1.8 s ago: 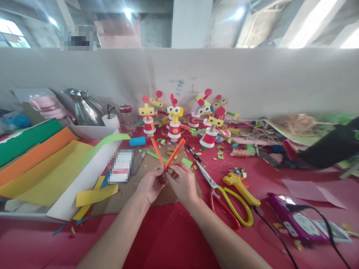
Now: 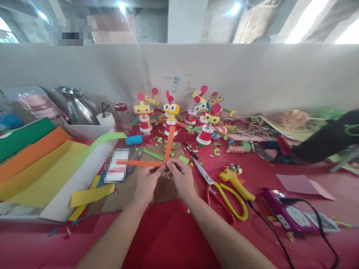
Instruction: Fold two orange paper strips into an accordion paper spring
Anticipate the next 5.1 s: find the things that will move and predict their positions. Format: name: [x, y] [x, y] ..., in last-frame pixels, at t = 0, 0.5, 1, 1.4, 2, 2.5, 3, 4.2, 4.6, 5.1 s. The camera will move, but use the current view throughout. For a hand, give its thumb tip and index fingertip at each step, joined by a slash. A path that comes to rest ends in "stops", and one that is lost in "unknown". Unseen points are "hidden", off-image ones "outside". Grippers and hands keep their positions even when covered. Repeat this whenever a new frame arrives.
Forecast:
joined orange paper strips: [167, 160] [167, 161] [164, 162] [165, 161] [167, 160] [165, 162] [165, 164] [165, 162] [162, 164] [157, 167]
left hand: [167, 165]/[168, 164] [167, 166]/[168, 165] [163, 164]/[162, 169] [164, 165]/[163, 168] [164, 165]/[164, 165] [164, 165]/[163, 165] [165, 166]/[166, 167] [166, 165]/[163, 162] [162, 165]/[159, 165] [160, 171]/[159, 167]
right hand: [168, 162]/[165, 163] [169, 161]/[167, 165] [170, 161]/[166, 163] [166, 163]/[163, 164] [168, 161]/[165, 161] [167, 162]/[163, 161] [166, 165]/[163, 167] [167, 164]/[164, 160] [163, 169]/[160, 162] [163, 168]/[159, 164]

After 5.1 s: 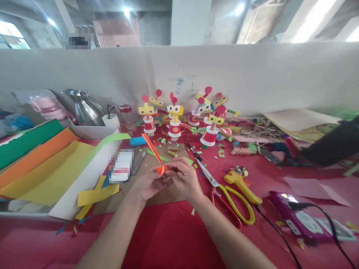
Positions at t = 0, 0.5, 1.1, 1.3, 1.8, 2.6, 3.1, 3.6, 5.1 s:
joined orange paper strips: [162, 168] [162, 169] [160, 170] [161, 169] [167, 163] [169, 164] [169, 163] [173, 163] [172, 163]
left hand: [165, 172]/[164, 168] [165, 174]/[163, 170] [166, 175]/[163, 171] [165, 175]/[164, 171] [168, 165]/[166, 164] [171, 166]/[171, 166] [168, 166]/[166, 166] [172, 166]/[171, 163] [163, 161]/[161, 159]
right hand: [168, 170]/[163, 165] [167, 172]/[164, 168] [167, 172]/[163, 168] [168, 172]/[164, 170] [168, 167]/[165, 164] [169, 165]/[167, 161] [169, 165]/[166, 167] [172, 165]/[169, 166] [171, 165]/[173, 165]

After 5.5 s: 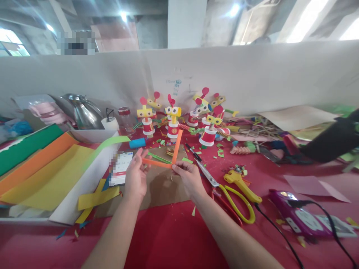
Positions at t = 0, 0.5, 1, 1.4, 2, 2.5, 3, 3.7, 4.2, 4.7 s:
left hand: [142, 155]/[145, 151] [171, 168]/[170, 164] [168, 166]/[166, 166] [168, 166]/[168, 168] [169, 166]/[171, 166] [170, 170]/[169, 167] [169, 168]/[169, 167] stops

